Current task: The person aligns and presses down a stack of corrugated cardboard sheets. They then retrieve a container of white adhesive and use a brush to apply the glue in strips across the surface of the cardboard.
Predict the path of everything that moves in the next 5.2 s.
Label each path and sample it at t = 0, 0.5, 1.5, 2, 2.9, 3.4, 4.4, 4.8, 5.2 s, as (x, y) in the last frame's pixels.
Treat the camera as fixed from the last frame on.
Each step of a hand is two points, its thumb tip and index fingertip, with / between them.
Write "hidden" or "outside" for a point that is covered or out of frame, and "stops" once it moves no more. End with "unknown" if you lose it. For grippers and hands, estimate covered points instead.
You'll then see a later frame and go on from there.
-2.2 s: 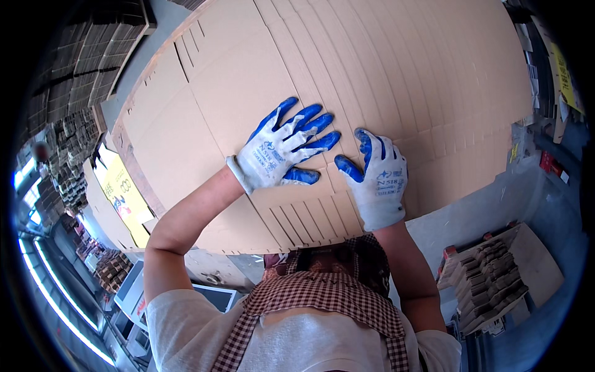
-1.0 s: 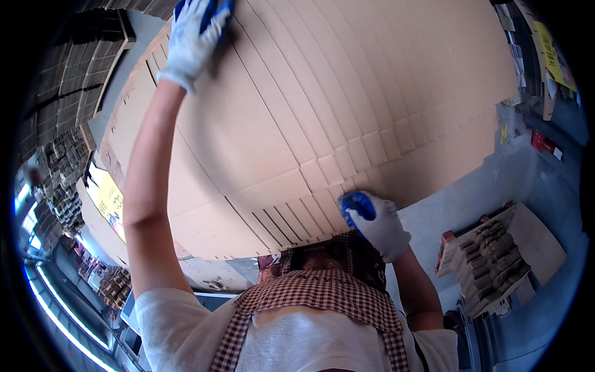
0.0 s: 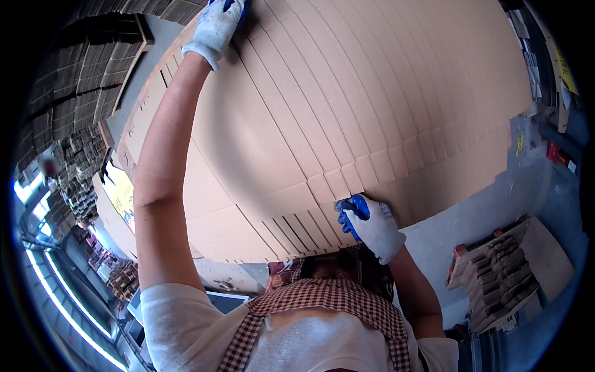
fanned stack of brown cardboard sheets: (361, 91) (363, 93) (355, 84) (358, 86) (359, 83) (360, 86) (370, 83) (383, 80) (392, 72)
left hand: outside outside (256, 127)/(237, 92) (267, 136)/(252, 98) (315, 186)/(312, 136) (277, 149)/(258, 109) (250, 100)/(239, 58) (279, 2)/outside outside
right hand: (344, 210)/(341, 208) (350, 215)/(356, 199) (330, 218)/(341, 203) (335, 220)/(346, 205) (339, 220)/(349, 204) (336, 216)/(342, 203) (362, 216)/(369, 200) (367, 210)/(373, 196) (358, 203)/(363, 193)

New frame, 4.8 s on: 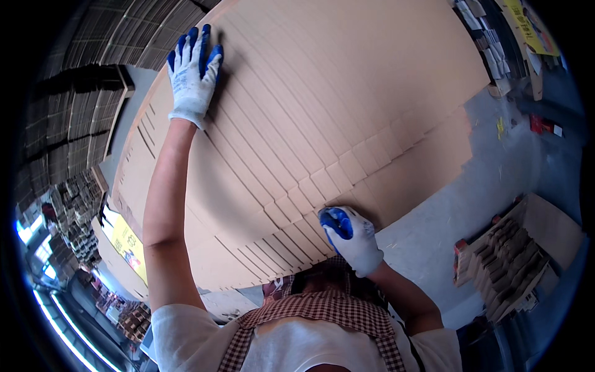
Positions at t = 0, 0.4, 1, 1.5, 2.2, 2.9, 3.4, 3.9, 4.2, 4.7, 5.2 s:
fanned stack of brown cardboard sheets: (316, 102) (329, 91) (330, 80) (328, 72) (328, 71) (303, 73) (287, 82) (291, 82) (295, 83) stops
left hand: (220, 51)/(206, 26) (219, 42)/(208, 26) (232, 13)/(227, 7) (214, 21)/(215, 8) (216, 19)/(219, 7) (251, 72)/(242, 42) (260, 69)/(245, 43) (258, 72)/(244, 42) (259, 73)/(244, 40) (262, 75)/(247, 41) (263, 77)/(250, 42)
right hand: (329, 224)/(332, 210) (318, 219)/(322, 209) (338, 208)/(342, 198) (363, 183)/(357, 158) (368, 181)/(356, 152) (288, 63)/(278, 35) (252, 20)/(258, 10) (238, 14)/(248, 19) (240, 19)/(254, 21) (240, 18)/(236, 10) (241, 10)/(246, 12)

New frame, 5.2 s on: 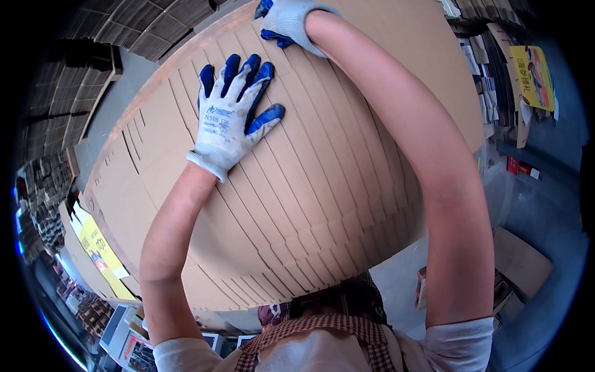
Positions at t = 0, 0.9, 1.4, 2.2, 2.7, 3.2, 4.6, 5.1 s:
fanned stack of brown cardboard sheets: (307, 126) (344, 140) (344, 142) (332, 145) (327, 143) (334, 137) (362, 124) (365, 122)
left hand: (276, 110)/(271, 67) (318, 118)/(325, 82) (319, 123)/(326, 83) (325, 126)/(323, 86) unknown
right hand: (264, 21)/(266, 24) (355, 239)/(361, 231) (351, 237)/(360, 231) (335, 245)/(343, 232) (335, 242)/(341, 232) (339, 239)/(343, 231) (365, 237)/(376, 224) (394, 206)/(406, 191)

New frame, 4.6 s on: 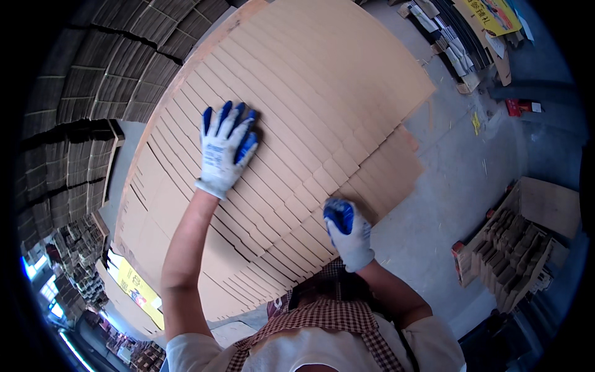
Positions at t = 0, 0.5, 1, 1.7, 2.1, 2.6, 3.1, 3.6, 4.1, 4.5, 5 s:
fanned stack of brown cardboard sheets: (279, 126) (280, 123) (282, 122) (281, 119) (284, 116) (284, 113) (284, 115) (282, 121) (268, 142) (261, 152) (253, 156)
left hand: (251, 140)/(253, 112) (291, 135)/(292, 106) stops
right hand: (324, 220)/(334, 206) (342, 185)/(350, 168) (340, 185)/(342, 173) (340, 186)/(344, 174) (357, 177)/(361, 165) (346, 180)/(348, 170) (349, 180)/(349, 169) (358, 183)/(362, 170) (311, 236)/(311, 221) (297, 254)/(301, 234) (291, 234)/(300, 215)

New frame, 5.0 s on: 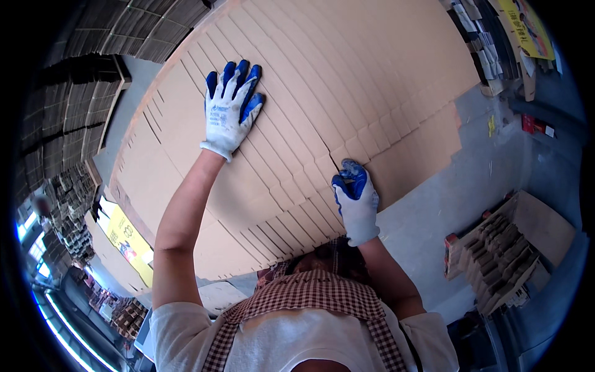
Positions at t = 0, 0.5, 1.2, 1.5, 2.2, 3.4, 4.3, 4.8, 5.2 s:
fanned stack of brown cardboard sheets: (314, 91) (317, 88) (317, 90) (317, 87) (317, 88) (325, 77) (313, 90) stops
left hand: (259, 97)/(259, 67) (262, 99)/(261, 67) (265, 99)/(262, 68) (266, 99)/(262, 68) (269, 100)/(265, 67) (241, 147)/(224, 121) (200, 57)/(196, 42) (200, 55)/(194, 41) (211, 103)/(202, 80)
right hand: (335, 183)/(347, 165) (337, 179)/(338, 169) (328, 189)/(335, 171) (322, 191)/(337, 173) (325, 188)/(338, 174) (317, 173)/(320, 157) (299, 219)/(305, 209) (294, 217)/(300, 210) (286, 224)/(291, 216)

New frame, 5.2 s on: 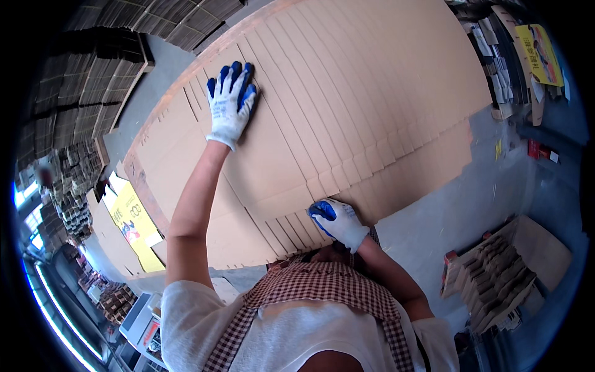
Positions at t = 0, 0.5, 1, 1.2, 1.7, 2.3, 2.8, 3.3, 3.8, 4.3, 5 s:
fanned stack of brown cardboard sheets: (344, 98) (341, 97) (345, 96) (346, 95) (346, 95) (353, 97) (355, 94) (332, 81) stops
right hand: (311, 215)/(315, 209) (311, 212)/(316, 207) (315, 211)/(318, 205) (315, 211)/(318, 205) (317, 210)/(320, 204) (302, 163)/(289, 138) (303, 156)/(290, 133) (311, 184)/(309, 160) (417, 157)/(418, 134) (399, 173)/(388, 160) (312, 263)/(307, 255)

